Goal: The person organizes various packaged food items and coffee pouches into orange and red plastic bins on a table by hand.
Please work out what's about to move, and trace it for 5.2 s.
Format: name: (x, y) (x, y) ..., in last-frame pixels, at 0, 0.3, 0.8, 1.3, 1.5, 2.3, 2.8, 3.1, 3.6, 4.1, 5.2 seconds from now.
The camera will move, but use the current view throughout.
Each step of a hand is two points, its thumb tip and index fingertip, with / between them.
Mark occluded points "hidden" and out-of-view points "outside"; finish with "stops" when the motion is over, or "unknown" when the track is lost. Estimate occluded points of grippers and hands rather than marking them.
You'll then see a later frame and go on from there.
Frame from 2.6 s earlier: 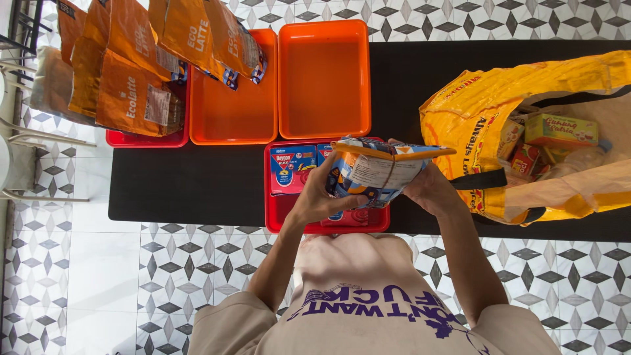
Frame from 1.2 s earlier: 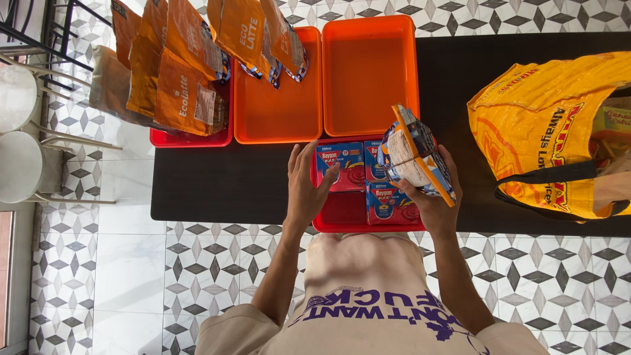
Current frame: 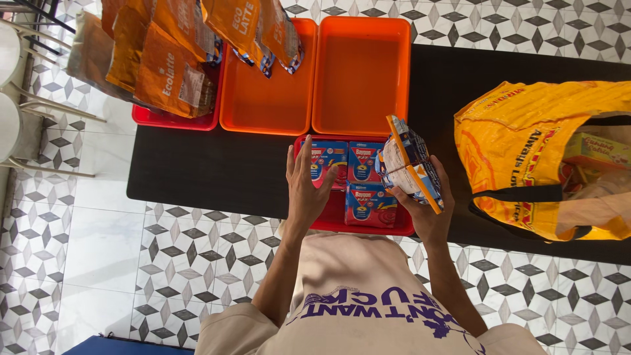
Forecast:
folded blue and orange pouch with rubber band: (407, 166) (372, 154) (292, 145) (257, 141) (249, 135) (253, 98) (259, 87) (259, 84) (257, 83) (255, 85) (255, 89)
left hand: (337, 171)/(308, 140) (298, 163)/(269, 132) (229, 148)/(203, 115) (206, 143)/(180, 111) (210, 139)/(186, 107) (259, 117)/(236, 84) (263, 107)/(245, 75) (263, 102)/(247, 72) (264, 102)/(244, 73) (262, 109)/(248, 82) (242, 124)/(221, 96)
right hand: (395, 191)/(429, 158) (356, 178)/(394, 148) (277, 168)/(314, 139) (243, 165)/(274, 135) (235, 159)/(265, 129) (253, 130)/(269, 97) (257, 113)/(268, 88) (257, 109)/(267, 82) (254, 113)/(264, 80) (261, 121)/(270, 101) (269, 144)/(281, 122)

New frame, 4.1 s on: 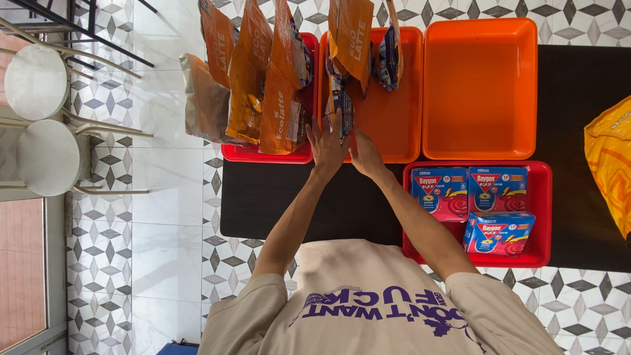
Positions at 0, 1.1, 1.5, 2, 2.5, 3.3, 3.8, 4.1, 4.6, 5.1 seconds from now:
left hand: (351, 136)/(338, 108) (359, 170)/(335, 140) (380, 196)/(358, 166) (434, 211)/(413, 179) (484, 218)/(463, 187) (528, 238)/(514, 204) (523, 237)/(512, 200) (539, 240)/(530, 201) (629, 246)/(620, 204) outside
right hand: (348, 148)/(356, 124) (386, 188)/(396, 161) (417, 208)/(432, 181) (471, 222)/(486, 191) (533, 235)/(551, 203) (565, 260)/(584, 222) (581, 258)/(608, 222) (598, 269)/(624, 233) outside outside

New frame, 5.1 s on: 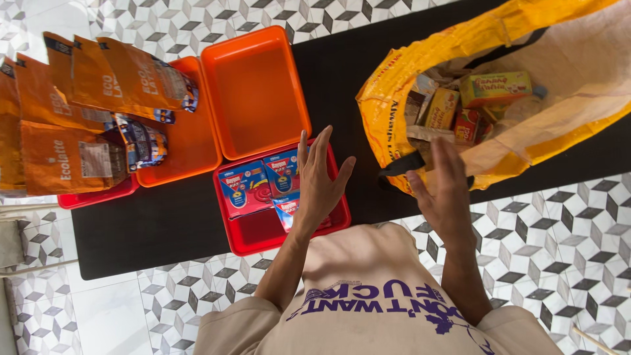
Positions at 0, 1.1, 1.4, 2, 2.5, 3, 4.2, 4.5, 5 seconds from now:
clear zip pouch of dark chips: hidden (424, 146) (424, 146) (418, 147) (421, 150) (465, 107) (318, 139) (308, 143) (289, 160)
left hand: (353, 163)/(330, 130) (395, 125)/(403, 91) (395, 125)/(405, 92) (394, 127)/(404, 97) (389, 124)/(398, 94) (385, 119)/(391, 89) (344, 169)/(323, 142) (324, 170)/(315, 153) (279, 167)/(286, 151)
right hand: (409, 172)/(435, 138) (437, 118)/(444, 94) (421, 138)/(420, 113) (415, 143)/(425, 127) (428, 148)/(426, 141) (485, 105)/(488, 98) (339, 141)/(341, 141) (331, 153)/(331, 147) (312, 161)/(326, 126)

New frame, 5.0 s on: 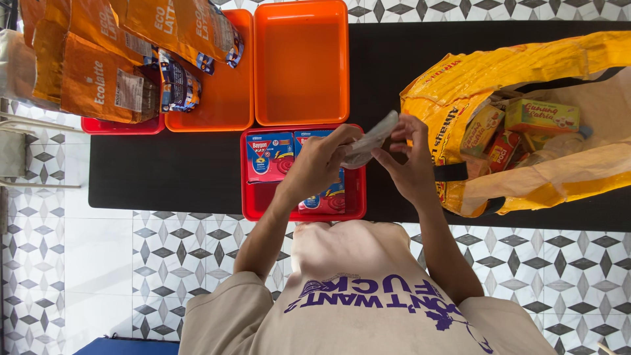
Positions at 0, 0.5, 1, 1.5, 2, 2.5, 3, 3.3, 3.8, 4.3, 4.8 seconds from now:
clear zip pouch of dark chips: (367, 144) (323, 138) (304, 150) (269, 128) (245, 122) (249, 86) (246, 87) (251, 88) (232, 89) (204, 80) (204, 78)
left hand: (344, 149)/(358, 135) (312, 134)/(304, 101) (293, 133)/(302, 117) (260, 115)/(268, 111) (235, 102)/(246, 100) (252, 152)/(233, 127) (241, 141)/(243, 128) (246, 140)/(244, 128) (261, 148)/(255, 125) (239, 134)/(240, 113) (238, 133)/(240, 117)
right hand: (374, 152)/(398, 120) (357, 139)/(358, 135) (337, 130)/(340, 122) (315, 132)/(312, 121) (281, 139)/(276, 137) (281, 108)/(284, 106) (286, 106)/(285, 105) (289, 103)/(289, 104) (272, 108)/(272, 104) (248, 143)/(247, 123) (265, 137)/(261, 130)

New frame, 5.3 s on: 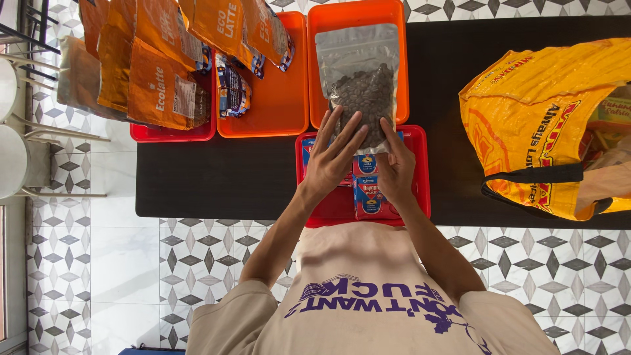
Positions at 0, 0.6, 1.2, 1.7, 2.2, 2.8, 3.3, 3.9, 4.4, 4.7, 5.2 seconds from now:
clear zip pouch of dark chips: (360, 87) (366, 84) (363, 90) (369, 96) (369, 118) (372, 142) (376, 150) (385, 145) (390, 145) (375, 148) (319, 132)
left hand: (357, 144)/(368, 128) (361, 156)/(332, 112) (357, 153)/(344, 118) (359, 160)/(346, 123) (358, 138)/(354, 124) (345, 142)/(357, 141) (345, 136)/(360, 133) (366, 143)/(349, 118) (392, 174)/(375, 136) (366, 155)/(360, 130) (305, 138)/(317, 127)
right hand: (376, 149)/(385, 120) (379, 143)/(384, 116) (383, 158)/(405, 110) (369, 156)/(372, 134) (371, 155)/(372, 129) (405, 132)/(398, 151) (406, 151)/(392, 149) (407, 147)/(402, 137) (384, 172)/(384, 162) (387, 176)/(385, 149) (311, 179)/(336, 137)

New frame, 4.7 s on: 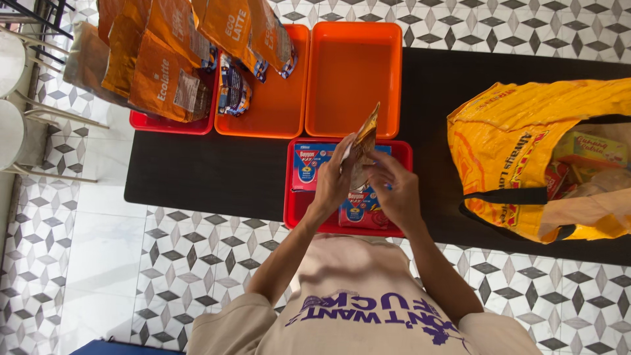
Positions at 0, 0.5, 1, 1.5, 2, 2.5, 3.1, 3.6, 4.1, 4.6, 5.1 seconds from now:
clear zip pouch of dark chips: (361, 150) (310, 130) (274, 126) (256, 101) (259, 86) (259, 80) (258, 80) (253, 82) (252, 81) (238, 77) (238, 80)
left hand: (353, 155)/(350, 132) (296, 133)/(310, 125) (269, 138)/(272, 117) (248, 106)/(251, 101) (250, 87)/(255, 86) (251, 86)/(252, 81) (252, 92)/(248, 87) (246, 92)/(245, 96) (244, 91)/(245, 102) (241, 90)/(232, 83) (224, 117)/(205, 95)
right hand: (369, 176)/(371, 151) (299, 174)/(327, 137) (259, 159)/(278, 134) (245, 130)/(262, 107) (260, 114)/(280, 88) (258, 109)/(274, 86) (257, 111)/(272, 87) (255, 112)/(269, 89) (250, 109)/(261, 86) (258, 118)/(276, 91) (302, 143)/(321, 123)

